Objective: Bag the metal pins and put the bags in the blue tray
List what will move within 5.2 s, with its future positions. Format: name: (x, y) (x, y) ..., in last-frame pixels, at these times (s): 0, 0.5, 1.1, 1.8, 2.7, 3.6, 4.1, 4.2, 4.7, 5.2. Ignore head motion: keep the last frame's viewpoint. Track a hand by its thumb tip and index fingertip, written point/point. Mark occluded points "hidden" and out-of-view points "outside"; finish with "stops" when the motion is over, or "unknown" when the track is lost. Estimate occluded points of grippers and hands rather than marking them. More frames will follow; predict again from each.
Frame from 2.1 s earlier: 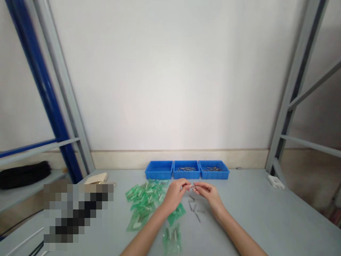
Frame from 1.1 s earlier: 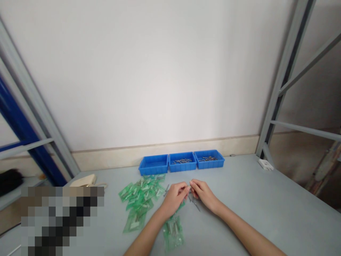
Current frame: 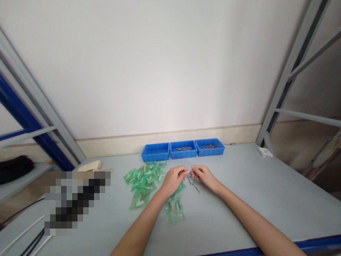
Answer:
metal pin: (190, 171) (190, 172) (188, 145) hidden hidden hidden hidden hidden hidden hidden
left hand: (188, 171)/(188, 177) (189, 171)/(187, 179) (188, 177)/(188, 175) (185, 173)/(186, 175) (185, 167)/(185, 170) (188, 169)/(186, 176) (188, 169)/(185, 176) (188, 169)/(184, 179) (183, 166)/(183, 177) (182, 167)/(182, 172)
right hand: (191, 166)/(194, 177) (190, 168)/(196, 177) (188, 145)/(189, 145) (189, 178)/(191, 179) (189, 172)/(189, 178) (190, 171)/(194, 179) (190, 169)/(193, 177) (190, 169)/(195, 179) (190, 165)/(192, 175) (187, 161)/(191, 163)

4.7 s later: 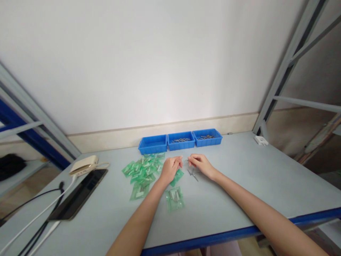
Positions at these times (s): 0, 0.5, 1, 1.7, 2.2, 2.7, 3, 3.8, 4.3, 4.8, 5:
metal pin: hidden (189, 161) (185, 161) (183, 159) (184, 158) (183, 160) (179, 132) hidden hidden hidden hidden
metal pin: hidden hidden hidden hidden hidden hidden (192, 171) (189, 166) (186, 160) stops
left hand: (181, 157)/(181, 168) (180, 158)/(180, 163) (183, 161)/(183, 165) (183, 158)/(182, 163) (183, 157)/(182, 165) (182, 156)/(179, 166) (176, 153)/(174, 164) (183, 159)/(182, 164) stops
right hand: (188, 156)/(190, 165) (185, 152)/(189, 153) (186, 161)/(187, 162) (185, 159)/(185, 162) (185, 159)/(185, 163) (184, 160)/(186, 166) (178, 135)/(181, 138) (190, 166)/(189, 166) (187, 160)/(187, 160) (186, 158)/(187, 162) (186, 156)/(188, 163)

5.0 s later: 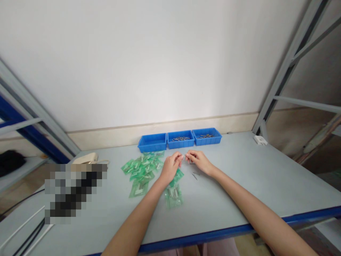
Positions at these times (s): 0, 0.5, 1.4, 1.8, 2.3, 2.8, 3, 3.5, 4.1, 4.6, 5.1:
metal pin: (184, 157) (185, 157) (183, 140) hidden hidden hidden hidden hidden hidden hidden hidden
metal pin: (188, 171) (188, 171) (188, 171) (188, 171) (180, 158) (181, 158) (182, 157) (185, 157) (180, 141) hidden hidden
metal pin: hidden hidden hidden hidden hidden hidden hidden hidden (201, 172) (201, 172) (184, 157)
left hand: (183, 156)/(182, 163) (185, 157)/(183, 162) (176, 151)/(178, 162) (175, 151)/(177, 162) (180, 156)/(181, 162) (182, 156)/(180, 164) (183, 155)/(180, 165) (183, 155)/(182, 164) (173, 149)/(177, 159) (176, 151)/(178, 161) (181, 156)/(181, 162)
right hand: (185, 155)/(187, 161) (185, 156)/(188, 163) (181, 142)/(183, 146) (189, 169)/(193, 166) (184, 159)/(184, 160) (183, 158)/(182, 163) (184, 158)/(185, 161) (185, 155)/(187, 161) (181, 140)/(184, 147) (197, 170)/(194, 166) (186, 158)/(186, 159)

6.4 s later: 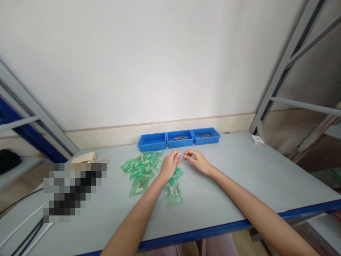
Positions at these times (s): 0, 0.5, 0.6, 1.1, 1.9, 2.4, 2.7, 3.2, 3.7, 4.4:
metal pin: (182, 156) (182, 155) (183, 155) (184, 128) hidden hidden hidden hidden hidden hidden
metal pin: hidden hidden hidden (198, 156) (198, 156) (190, 156) (182, 160) (180, 155) (184, 155) (183, 155)
left hand: (180, 154)/(179, 161) (181, 155)/(180, 161) (182, 155)/(180, 162) (174, 150)/(174, 148) (178, 153)/(179, 154) (179, 154)/(180, 156) (179, 155)/(180, 156) (180, 155)/(181, 163) (183, 155)/(181, 164) (183, 156)/(181, 160)
right hand: (183, 157)/(184, 160) (183, 155)/(185, 161) (183, 155)/(186, 164) (182, 129)/(183, 131) (201, 156)/(200, 152) (192, 157)/(189, 155) (186, 159)/(186, 158) (184, 156)/(183, 160) (186, 155)/(189, 163) (184, 156)/(186, 160)

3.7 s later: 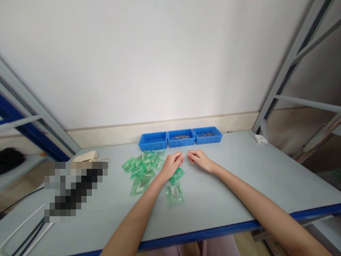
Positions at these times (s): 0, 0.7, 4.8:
left hand: (184, 155)/(182, 163) (184, 155)/(183, 160) (180, 172)/(179, 164)

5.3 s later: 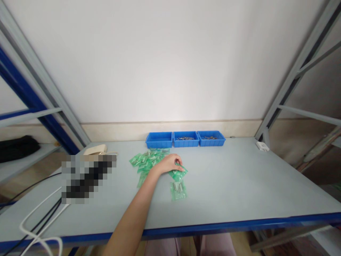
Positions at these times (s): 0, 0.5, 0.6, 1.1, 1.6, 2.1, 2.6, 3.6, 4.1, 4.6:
small green plastic bag: (178, 173) (180, 162) (180, 158) (186, 151) (189, 154) (184, 149) (186, 151) (156, 139) (154, 142) hidden
left hand: (184, 171)/(182, 167) (184, 158)/(180, 155) (184, 154)/(179, 151) (185, 155)/(184, 151) (183, 154)/(184, 152) (184, 152)/(183, 154) (187, 151)/(183, 156) (151, 145)/(150, 140) (146, 145)/(149, 142) (154, 145)/(158, 143)

